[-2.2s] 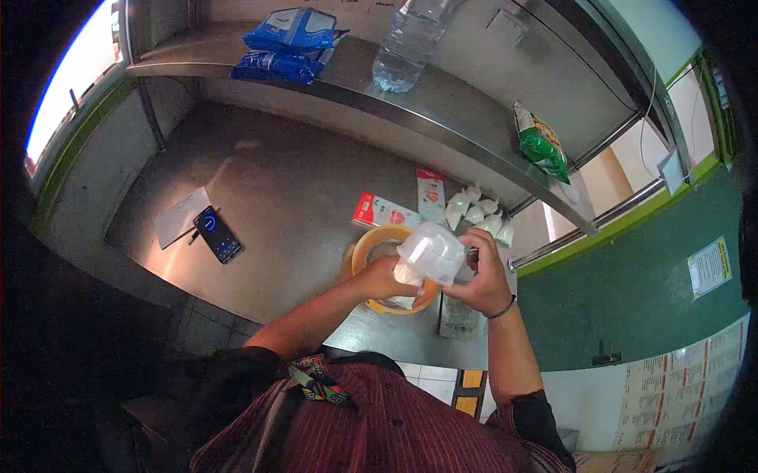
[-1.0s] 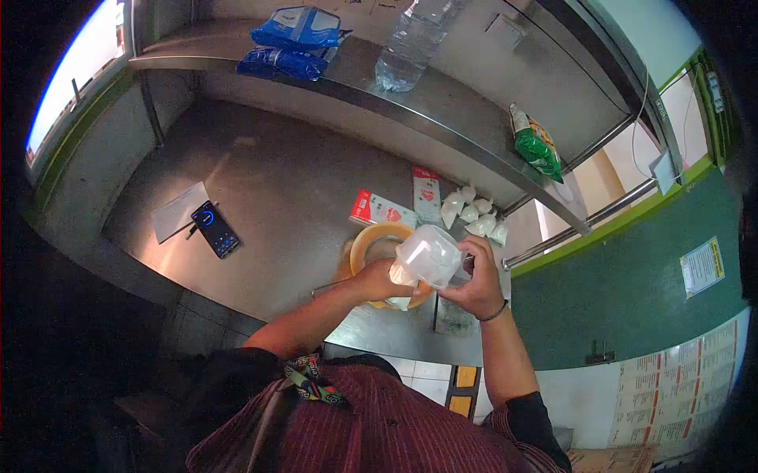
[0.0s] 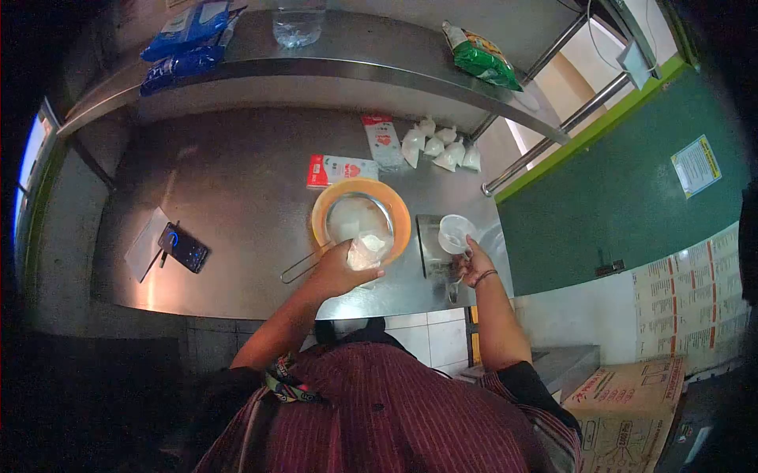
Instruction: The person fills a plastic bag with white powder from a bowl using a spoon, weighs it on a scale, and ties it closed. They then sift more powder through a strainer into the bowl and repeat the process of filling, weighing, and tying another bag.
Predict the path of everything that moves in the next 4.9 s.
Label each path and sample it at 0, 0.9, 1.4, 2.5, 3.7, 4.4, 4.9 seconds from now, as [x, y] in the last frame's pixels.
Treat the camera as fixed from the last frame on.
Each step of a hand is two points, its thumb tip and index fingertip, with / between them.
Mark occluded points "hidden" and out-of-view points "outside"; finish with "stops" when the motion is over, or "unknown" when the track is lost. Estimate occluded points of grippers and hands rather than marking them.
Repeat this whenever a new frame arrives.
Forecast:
plastic bag of white powder: [365, 253] [369, 256] [362, 257] [358, 245] [386, 215] [399, 227] [415, 230]
metal spoon: [455, 284] [486, 288] [476, 276] [400, 233] [417, 235] stops
left hand: [381, 270]/[368, 244] [384, 275]/[372, 249] [379, 276]/[364, 246] [380, 264]/[363, 233] [356, 196]/[364, 205] [385, 212]/[381, 213] [398, 218]/[391, 205]
right hand: [468, 232]/[462, 244] [476, 246]/[479, 238] [480, 222]/[476, 229] [400, 235]/[397, 231] [408, 182]/[408, 189] [413, 200]/[410, 205] [431, 205]/[428, 198]

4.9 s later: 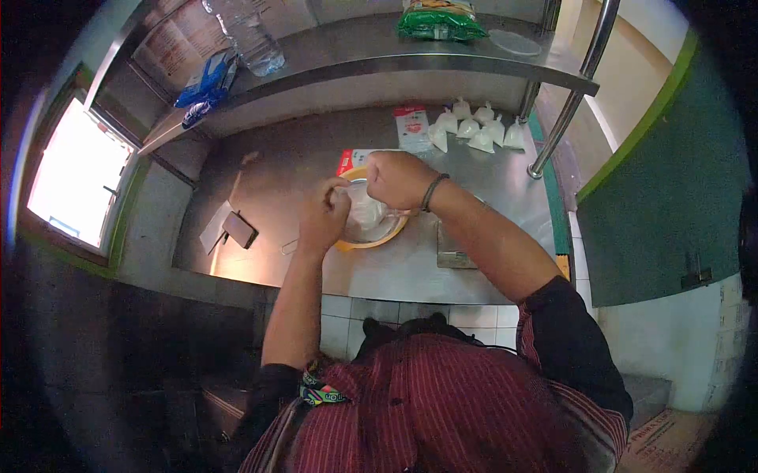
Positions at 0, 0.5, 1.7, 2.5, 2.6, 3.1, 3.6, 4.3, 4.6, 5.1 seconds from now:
plastic bag of white powder: [366, 208] [378, 214] [366, 228] [367, 232] [368, 234] [379, 236] [386, 270] [392, 258] [387, 252] [412, 242]
left hand: [347, 197]/[344, 186] [366, 202]/[374, 196] [352, 214]/[359, 224] [351, 219]/[364, 228] [352, 221]/[364, 230] [362, 222]/[374, 234] [398, 252]/[403, 240] [396, 242]/[406, 243] [400, 229]/[406, 220] [413, 213]/[419, 213]
right hand: [373, 181]/[375, 175] [376, 171]/[376, 168] [378, 167]/[374, 150] [372, 209]/[360, 185] [377, 215]/[367, 192] [367, 206]/[374, 186] [354, 249]/[356, 244] [350, 222]/[356, 214] [358, 213]/[364, 199] [369, 204]/[382, 199]

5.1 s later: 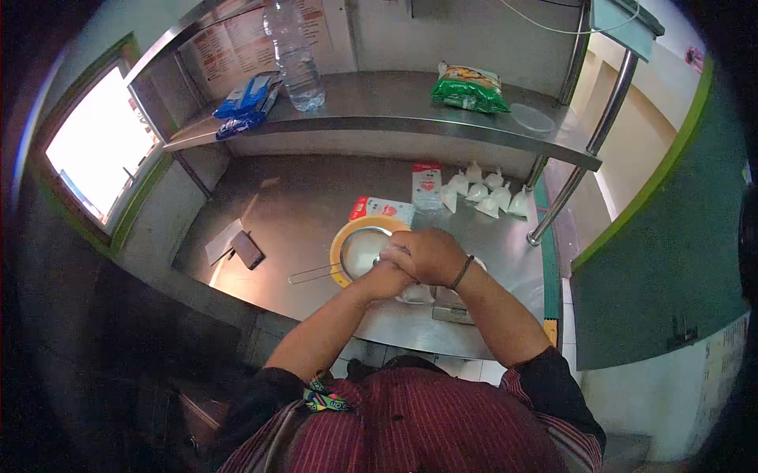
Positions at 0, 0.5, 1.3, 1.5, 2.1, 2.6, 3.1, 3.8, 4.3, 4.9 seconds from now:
plastic bag of white powder: [416, 292] [421, 283] [442, 265] [435, 246] [443, 244] [436, 236] [428, 253] [419, 263] [424, 262] [402, 313]
left hand: [420, 266]/[424, 266] [430, 269]/[433, 253] [440, 234]/[448, 220] [428, 201]/[443, 222] [434, 193]/[462, 211] [421, 190]/[447, 206] [413, 205]/[436, 209] [409, 216]/[429, 224] [403, 219]/[429, 234] [427, 283]/[434, 276]
right hand: [385, 253]/[396, 250] [403, 247]/[416, 245] [428, 199]/[443, 207] [469, 200]/[471, 190] [433, 262]/[443, 243] [449, 264]/[466, 242] [441, 261]/[450, 241] [425, 264]/[417, 252] [422, 265]/[422, 262] [419, 295]/[405, 267]

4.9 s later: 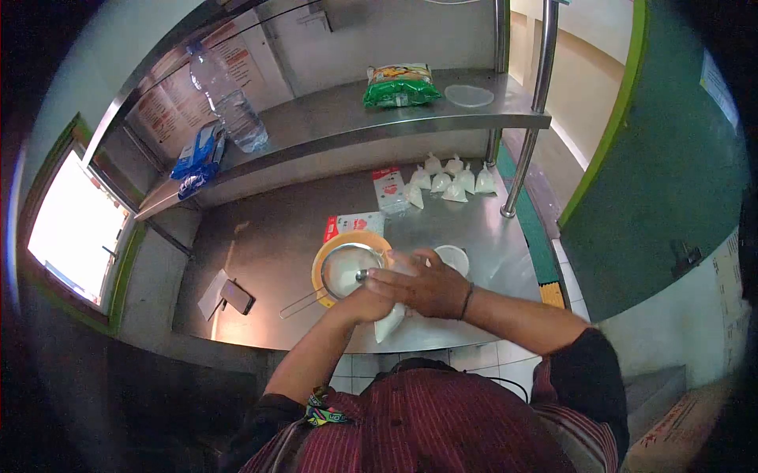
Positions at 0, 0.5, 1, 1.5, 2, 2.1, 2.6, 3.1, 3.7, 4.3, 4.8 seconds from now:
plastic bag of white powder: [388, 320] [330, 343] [292, 353] [272, 352] [266, 376] [268, 374] [284, 382] [328, 279] [355, 303] [337, 350] [319, 368]
left hand: [405, 286]/[412, 277] [362, 313]/[358, 333] [302, 327]/[305, 347] [284, 327]/[295, 346] [277, 371]/[288, 369] [275, 367]/[285, 362] [259, 362]/[271, 354] [302, 270]/[308, 277] [351, 297]/[350, 296] [343, 336]/[344, 338] [316, 356]/[316, 348]
right hand: [399, 299]/[376, 278] [360, 315]/[341, 291] [343, 328]/[336, 315] [298, 336]/[302, 315] [282, 371]/[305, 361] [278, 367]/[302, 357] [283, 316]/[281, 317] [310, 278]/[306, 280] [349, 322]/[353, 317] [337, 353]/[336, 344] [329, 353]/[334, 349]

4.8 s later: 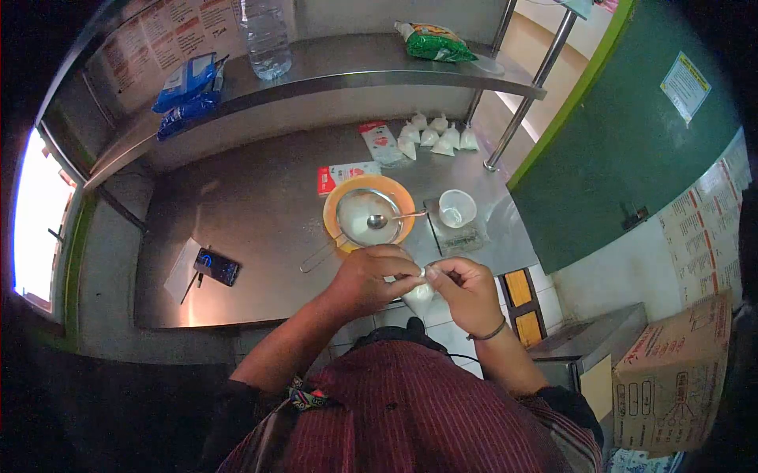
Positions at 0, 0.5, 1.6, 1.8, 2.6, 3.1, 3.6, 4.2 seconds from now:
plastic bag of white powder: [418, 296] [428, 288] [470, 280] [481, 274] [495, 271] [501, 258] [491, 272] [490, 270]
left hand: [417, 280]/[414, 271] [428, 274]/[426, 265] [468, 259]/[468, 261] [476, 253]/[477, 253] [496, 252]/[493, 251] [500, 256]/[494, 253] [492, 256]/[489, 254] [493, 253]/[489, 251]
right hand: [430, 273]/[427, 272] [444, 280]/[439, 268] [475, 254]/[475, 258] [487, 247]/[483, 253] [498, 250]/[496, 251] [500, 256]/[499, 246] [503, 258]/[501, 244] [499, 255]/[497, 250]

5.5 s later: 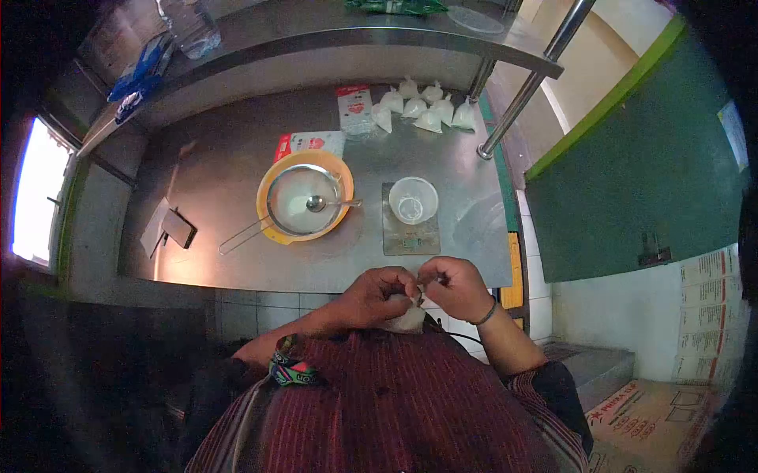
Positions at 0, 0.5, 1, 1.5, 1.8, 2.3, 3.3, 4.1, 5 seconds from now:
plastic bag of white powder: [406, 317] [405, 319] [406, 318] [404, 324] [403, 324] [406, 319] [409, 313] [415, 271] [416, 147]
left hand: [409, 300]/[411, 294] [409, 301]/[408, 291] [414, 296]/[407, 290] [414, 299]/[414, 295] [418, 297]/[419, 297] [413, 299]/[414, 297] [421, 288]/[426, 286] [399, 237]/[408, 248] [309, 308]/[303, 309]
right hand: [421, 288]/[420, 279] [414, 294]/[414, 288] [426, 275]/[417, 279] [421, 306]/[423, 293] [418, 309]/[424, 303] [427, 289]/[428, 301] [424, 282]/[430, 296] [413, 273]/[415, 258] [406, 158]/[417, 134]

